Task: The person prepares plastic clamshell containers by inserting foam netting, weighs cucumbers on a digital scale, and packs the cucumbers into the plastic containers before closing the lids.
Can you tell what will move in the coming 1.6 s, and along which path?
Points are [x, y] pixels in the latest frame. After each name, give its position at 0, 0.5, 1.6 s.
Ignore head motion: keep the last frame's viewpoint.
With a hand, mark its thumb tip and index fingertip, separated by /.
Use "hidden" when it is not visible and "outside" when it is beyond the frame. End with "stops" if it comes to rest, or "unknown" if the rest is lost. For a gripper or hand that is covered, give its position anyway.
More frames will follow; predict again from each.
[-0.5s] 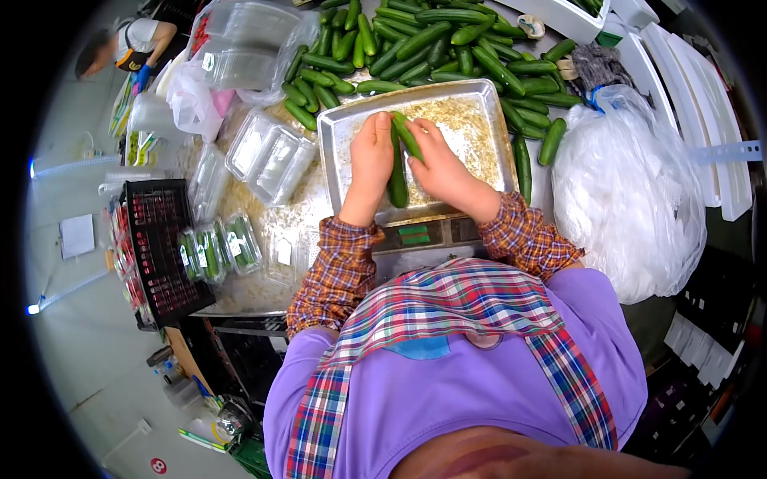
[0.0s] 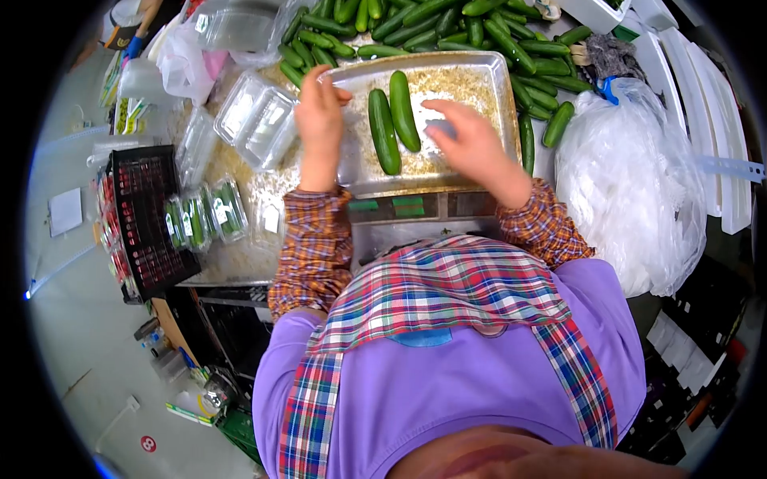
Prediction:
left hand: [331, 79]/[334, 73] [224, 171]/[248, 174] [381, 124]/[376, 124]
right hand: [432, 130]/[428, 107] [458, 109]/[458, 98] [507, 107]/[509, 110]

